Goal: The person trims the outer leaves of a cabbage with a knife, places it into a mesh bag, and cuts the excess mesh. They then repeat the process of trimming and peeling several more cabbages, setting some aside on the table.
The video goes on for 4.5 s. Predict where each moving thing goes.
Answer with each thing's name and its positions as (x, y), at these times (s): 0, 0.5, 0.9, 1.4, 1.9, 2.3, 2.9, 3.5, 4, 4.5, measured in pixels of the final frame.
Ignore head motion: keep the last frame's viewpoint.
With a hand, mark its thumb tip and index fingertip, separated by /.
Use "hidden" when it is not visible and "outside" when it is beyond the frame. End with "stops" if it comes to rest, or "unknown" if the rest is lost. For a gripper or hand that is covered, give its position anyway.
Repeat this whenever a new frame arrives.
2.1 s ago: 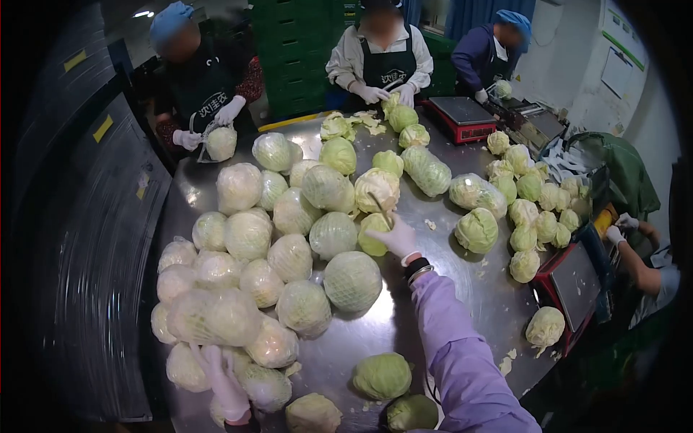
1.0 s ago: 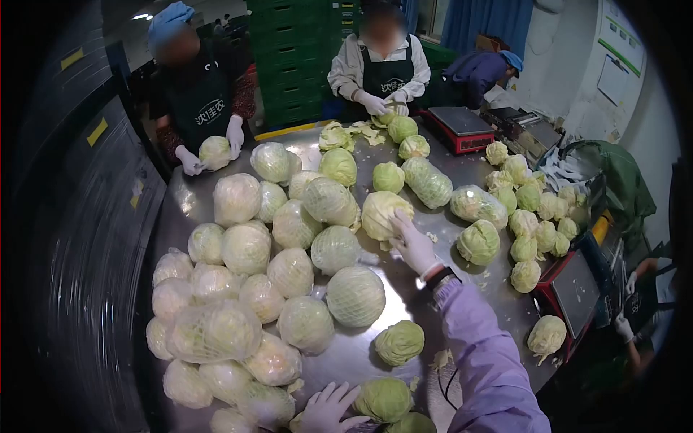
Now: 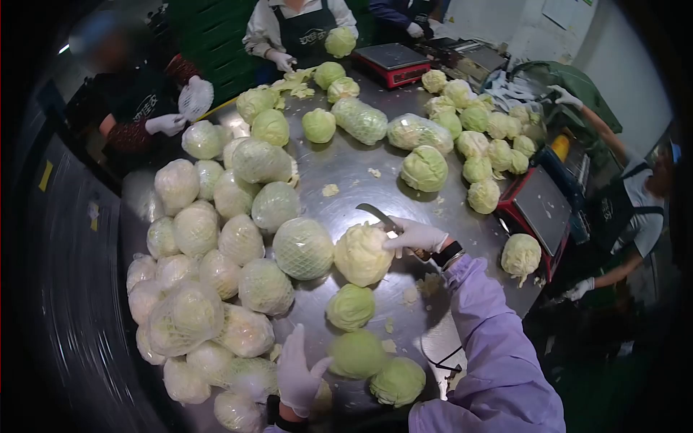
curved knife: (384, 220) (356, 327) (496, 327) (447, 381) (421, 414) (435, 430) (417, 406) (436, 407) (412, 415) (419, 410)
large pale cabbage: (364, 254) (315, 309) (340, 307) stops
green cabbage: (397, 381) (397, 381) (397, 381) (415, 373) (379, 422) (402, 423) (408, 420) (391, 414) (395, 410) (400, 407)
left hand: (337, 361)/(304, 331) (317, 368)/(283, 342) (375, 412)/(363, 394) (425, 393)/(410, 367) outside/(379, 417) outside/(408, 413) (426, 431)/(413, 409) (400, 432)/(380, 406) (412, 425)/(388, 403) (417, 418)/(395, 398)
right hand: (386, 244)/(377, 231) (361, 356)/(346, 321) (482, 346)/(478, 332) (442, 380)/(430, 388) (421, 414)/(409, 419) outside/(439, 426) (419, 420)/(422, 414) (435, 423)/(433, 410) (417, 428)/(430, 408) (423, 419)/(429, 403)

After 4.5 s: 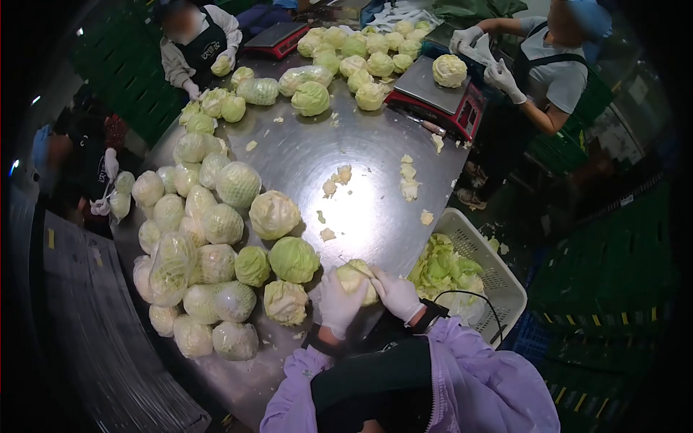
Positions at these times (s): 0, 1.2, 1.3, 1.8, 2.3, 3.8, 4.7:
curved knife: (366, 275) (389, 245) (399, 242) (392, 279) (395, 279) (412, 279) (385, 287)
green cabbage: (355, 283) (359, 293) (361, 293) (371, 294) (379, 295) (360, 289) (359, 260)
left hand: (365, 282)/(336, 267) (348, 300)/(333, 275) (355, 306)/(338, 285) (366, 303)/(345, 286) (391, 316)/(370, 280) (375, 302)/(342, 274) (335, 305)/(342, 289)
right hand: (372, 282)/(374, 266) (388, 255)/(393, 253) (391, 258)/(402, 252) (387, 304)/(393, 275) (384, 304)/(396, 280) (399, 289)/(399, 288) (382, 254)/(360, 262)

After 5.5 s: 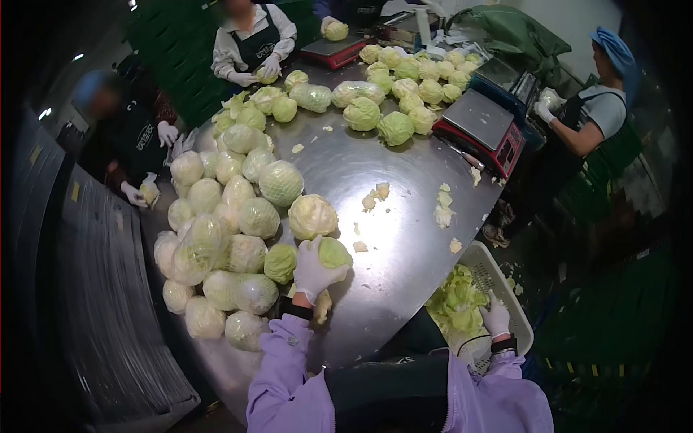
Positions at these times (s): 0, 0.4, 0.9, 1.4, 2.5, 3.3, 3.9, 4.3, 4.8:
curved knife: (456, 305) (472, 304) (399, 312) (391, 312) (380, 293) (378, 279) (409, 269) (395, 290) (467, 288)
green cabbage: (329, 259) (357, 283) (375, 323) (371, 308) (370, 297) (370, 301) (363, 302) (366, 302) (356, 289)
left hand: (344, 270)/(320, 237) (317, 276)/(352, 264) (367, 316)/(366, 309) (380, 306)/(359, 296) (383, 308)/(361, 283) (380, 318)/(358, 283) (374, 325)/(350, 291) (380, 323)/(353, 289) (346, 300)/(362, 288)
right hand: (479, 310)/(488, 295) (463, 309)/(468, 297) (399, 328)/(391, 317) (401, 330)/(402, 321) (385, 302)/(391, 279) (382, 298)/(383, 281) (397, 287)/(409, 271) (388, 311)/(394, 291) (455, 305)/(456, 294)

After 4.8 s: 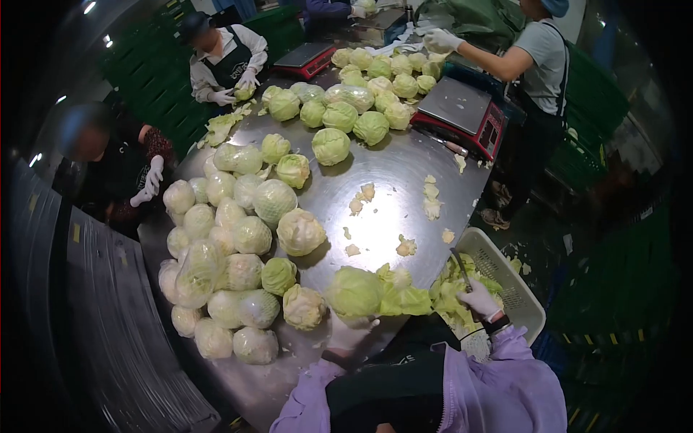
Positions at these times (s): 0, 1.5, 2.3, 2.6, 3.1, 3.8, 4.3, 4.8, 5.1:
curved knife: (465, 277) (453, 268) (368, 119) (367, 142) (365, 178) (406, 297) (403, 296) (401, 290) (387, 282)
green cabbage: (355, 292) (440, 241) (369, 128) (384, 143) stops
light green cabbage: (330, 146) (330, 146) (330, 146) (325, 144) (352, 200) (377, 306) (388, 300) (382, 301) (374, 298)
left hand: (342, 305)/(358, 291) (423, 312)/(425, 298) (298, 288)/(295, 280) (302, 285)/(299, 275) (315, 291)/(304, 280) (392, 319)/(356, 290) (406, 309)/(375, 288) (390, 308)/(362, 284) (380, 316)/(351, 285)
right hand: (454, 296)/(454, 285) (465, 236)/(443, 236) (359, 109)/(354, 120) (313, 142)/(332, 125) (359, 197)/(359, 181) (405, 314)/(405, 298) (412, 315)/(414, 311) (405, 307)/(402, 300) (393, 298)/(392, 279)

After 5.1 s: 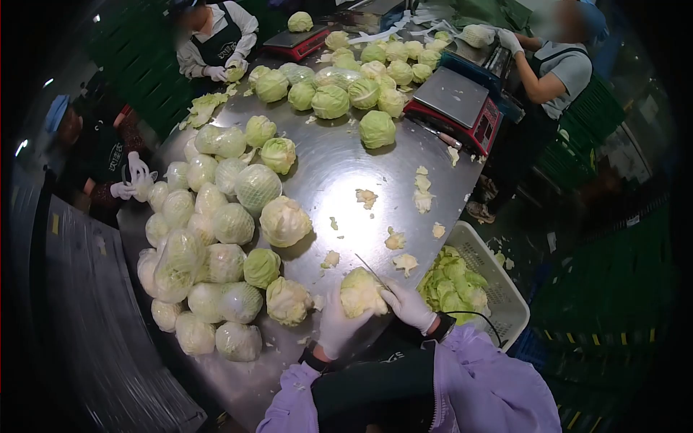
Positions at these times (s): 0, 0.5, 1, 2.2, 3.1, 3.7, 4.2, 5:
curved knife: (378, 278) (383, 263) (408, 270) (359, 285) (373, 283) (383, 281) (390, 256) (402, 273)
light green cabbage: (363, 293) (371, 288) (357, 305) (365, 315) (344, 323) (363, 297) (359, 289) (339, 295)
left hand: (370, 314)/(339, 281) (377, 304)/(347, 274) (353, 325)/(332, 294) (381, 337)/(357, 297) (335, 312)/(335, 295) (337, 305)/(368, 307) (368, 309)/(333, 271) (335, 317)/(339, 281)
right hand: (383, 295)/(382, 275) (389, 274)/(386, 266) (398, 288)/(402, 269) (361, 299)/(364, 284) (411, 293)/(405, 286) (376, 307)/(375, 280) (380, 276)/(374, 265) (389, 298)/(382, 274)

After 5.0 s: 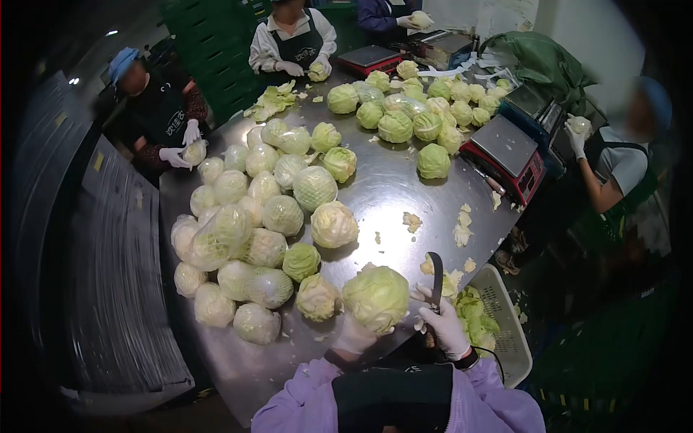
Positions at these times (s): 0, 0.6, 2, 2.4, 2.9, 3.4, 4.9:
curved knife: (436, 290) (430, 293) (457, 142) (410, 117) (369, 155) (418, 259) (402, 307)
light green cabbage: (376, 299) (395, 298) (460, 124) (440, 97) stops
small yellow-green cabbage: (340, 163) (340, 163) (340, 163) (340, 163) (350, 161) (399, 271) (374, 325)
left hand: (371, 315)/(380, 285) (364, 307)/(366, 287) (327, 281)/(320, 270) (319, 291)/(312, 282) (317, 280)/(306, 269) (364, 312)/(349, 278) (378, 337)/(360, 307)
right hand: (420, 310)/(418, 288) (420, 308)/(418, 288) (478, 119)/(465, 116) (404, 107)/(399, 117) (359, 153)/(358, 164) (417, 253)/(410, 275) (400, 317)/(397, 316)

